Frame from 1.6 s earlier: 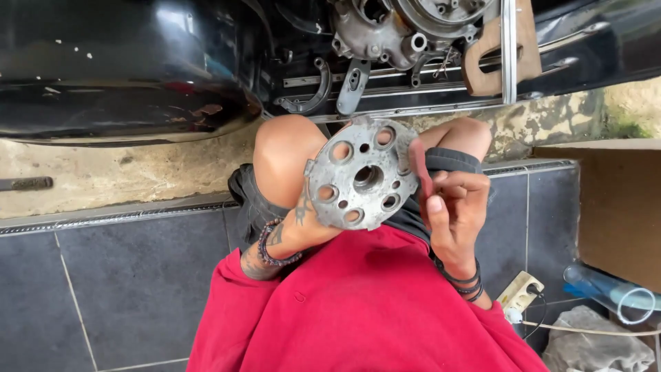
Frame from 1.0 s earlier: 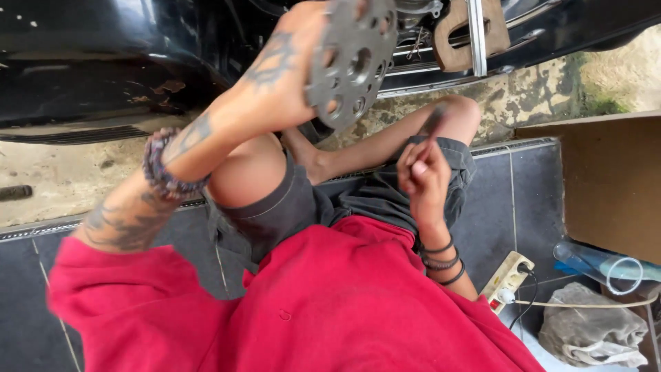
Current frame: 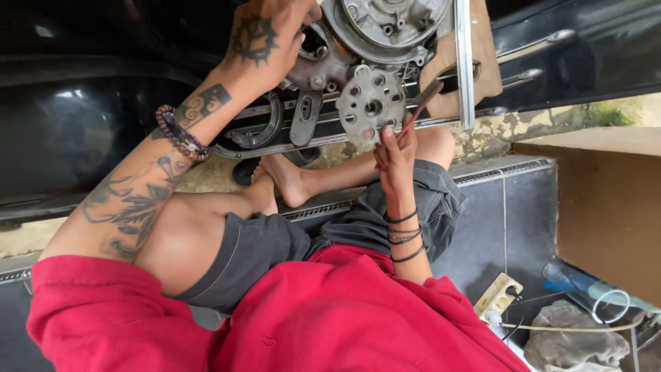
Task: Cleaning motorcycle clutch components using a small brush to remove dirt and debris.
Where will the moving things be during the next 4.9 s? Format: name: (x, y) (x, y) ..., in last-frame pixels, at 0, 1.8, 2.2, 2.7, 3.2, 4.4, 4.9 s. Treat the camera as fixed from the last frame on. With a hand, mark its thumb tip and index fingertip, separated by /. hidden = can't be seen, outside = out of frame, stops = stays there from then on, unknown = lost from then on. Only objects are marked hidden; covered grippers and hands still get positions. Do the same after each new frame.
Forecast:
small red-handled brush: (414, 115) (394, 128) (391, 123) (388, 125) (386, 123) (390, 124) (398, 131)
right hand: (387, 130)/(396, 110) (377, 137)/(379, 130) (374, 133)/(377, 126) (373, 133)/(376, 128) (370, 132)/(371, 130) (375, 134)/(376, 128) (383, 138)/(383, 129)

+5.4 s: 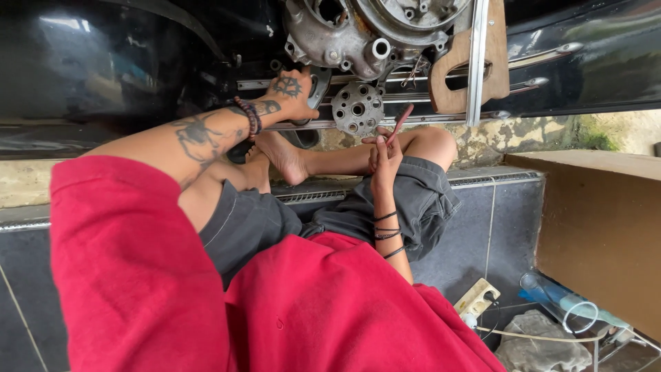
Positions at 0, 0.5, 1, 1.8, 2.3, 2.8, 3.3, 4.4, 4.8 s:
small red-handled brush: (398, 126) (391, 121) (387, 121) (381, 121) (385, 126) (400, 144) (343, 190) (308, 215) (302, 217)
oval metal air filter: (316, 91) (328, 146) (394, 89) (319, 57) (325, 68) (277, 161) (279, 144) (279, 144) (269, 152)
left hand: (315, 112)/(303, 78) (312, 157)/(318, 131) (382, 47)/(415, 76) (287, 4)/outside outside/(362, 18) (212, 112)/(309, 106) (225, 118)/(300, 106) (223, 124)/(285, 116) (221, 135)/(278, 117)
right hand: (382, 136)/(380, 127) (372, 131)/(387, 115) (364, 132)/(374, 115) (364, 134)/(367, 123) (370, 140)/(372, 129) (395, 156)/(391, 128) (343, 206)/(344, 183) (315, 218)/(306, 202) (303, 226)/(298, 204)

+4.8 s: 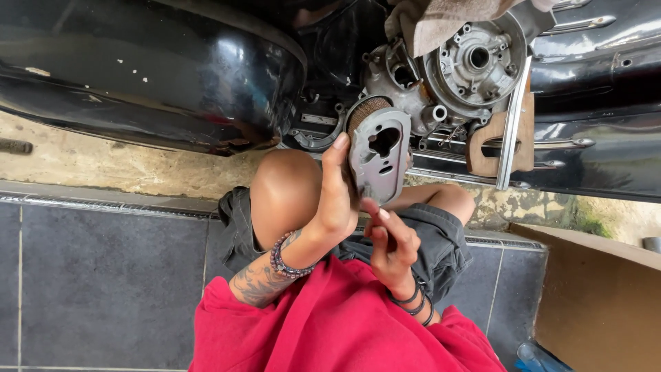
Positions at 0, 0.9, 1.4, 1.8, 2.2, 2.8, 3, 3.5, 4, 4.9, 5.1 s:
small red-handled brush: (378, 217) (380, 222) (376, 232) hidden hidden hidden (378, 229) hidden hidden hidden (387, 233)
oval metal air filter: (378, 153) (401, 162) (420, 181) (420, 177) (431, 186) (431, 188) (403, 171) (418, 182) stops
left hand: (343, 133)/(384, 130) (395, 179)/(415, 141) (410, 188)/(428, 156) (419, 196)/(424, 153) (441, 214)/(433, 161) (432, 208)/(434, 163) (398, 176)/(419, 151) (414, 193)/(422, 156) (413, 195)/(425, 162) (411, 190)/(426, 165) (415, 193)/(430, 167)
right hand: (377, 225)/(377, 205) (382, 228)/(361, 251) (379, 235)/(358, 258) (384, 235)/(365, 249) (396, 227)/(372, 238) (382, 239)/(369, 258) (385, 236)/(379, 254) (406, 223)/(387, 238) (401, 230)/(388, 245) (393, 232)/(384, 242) (385, 226)/(401, 196)

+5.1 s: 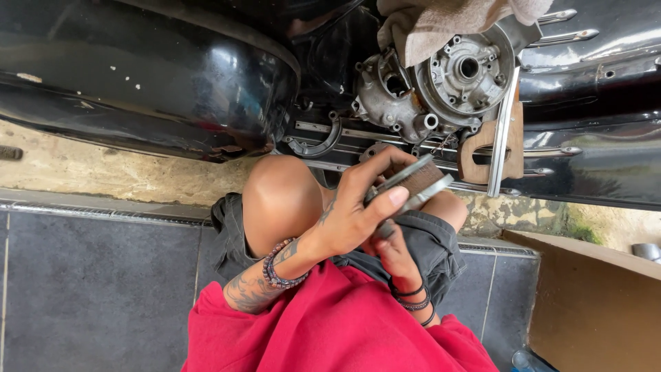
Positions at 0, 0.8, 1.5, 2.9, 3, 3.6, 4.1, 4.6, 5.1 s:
small red-handled brush: (382, 234) hidden hidden hidden hidden hidden hidden (425, 208) (520, 221)
oval metal air filter: (411, 187) (412, 190) (419, 197) (416, 196) (411, 194) (406, 188) (406, 183) (400, 182) (446, 187)
left hand: (408, 193)/(423, 167) (405, 196)/(421, 170) (418, 207)/(424, 179) (420, 210)/(420, 177) (414, 208)/(415, 175) (412, 207)/(410, 171) (409, 202)/(410, 162) (409, 200)/(406, 145) (436, 227)/(421, 149)
right hand: (380, 227)/(396, 197) (380, 243)/(375, 255) (404, 233)/(374, 224) (372, 237)/(347, 245) (373, 238)/(349, 243) (362, 244)/(345, 262) (373, 226)/(354, 246) (426, 225)/(408, 225) (501, 241)/(455, 256)

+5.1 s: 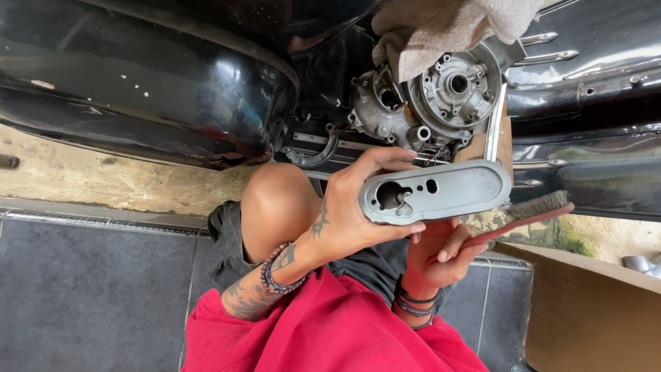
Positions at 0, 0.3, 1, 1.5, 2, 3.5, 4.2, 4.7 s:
small red-handled brush: (506, 227) (474, 242) (389, 237) (375, 222) hidden (377, 241) (371, 243) (381, 223)
oval metal air filter: (434, 192) (418, 191) (395, 186) (376, 170) (399, 189) (377, 187) (363, 181) (369, 180)
left hand: (425, 230)/(411, 156) (410, 224)/(417, 161) (373, 188)/(408, 165) (356, 174)/(387, 154) (405, 215)/(399, 173) (374, 201)/(383, 173) (362, 186)/(378, 164) (366, 185)/(381, 165)
right hand: (488, 247)/(446, 262) (468, 252)/(424, 263) (396, 238)/(380, 235) (374, 233)/(382, 211) (398, 233)/(414, 210) (380, 248)/(386, 229) (379, 251)/(382, 238) (387, 241)/(388, 223)

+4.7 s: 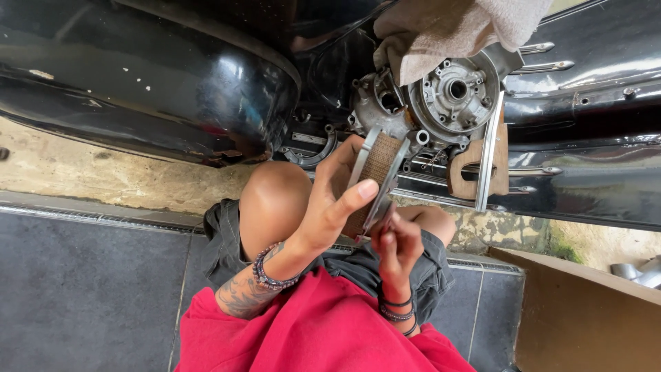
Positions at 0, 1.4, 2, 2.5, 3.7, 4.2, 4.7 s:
small red-handled brush: (382, 223) (370, 244) (419, 169) (388, 191) (418, 178) (425, 174) (391, 187)
oval metal air filter: (375, 179) (379, 182) (361, 186) (348, 194) (340, 210) stops
left hand: (373, 184)/(386, 165) (383, 188)/(394, 171) (344, 190)/(370, 173) (327, 183)/(352, 185) (318, 190)/(359, 194) (315, 187)/(358, 190) (320, 194)/(356, 188)
right hand: (388, 241)/(390, 224) (382, 249)/(379, 236) (414, 184)/(437, 173) (357, 204)/(377, 194) (324, 187)/(367, 183) (338, 178)/(384, 175) (386, 185)/(386, 171)

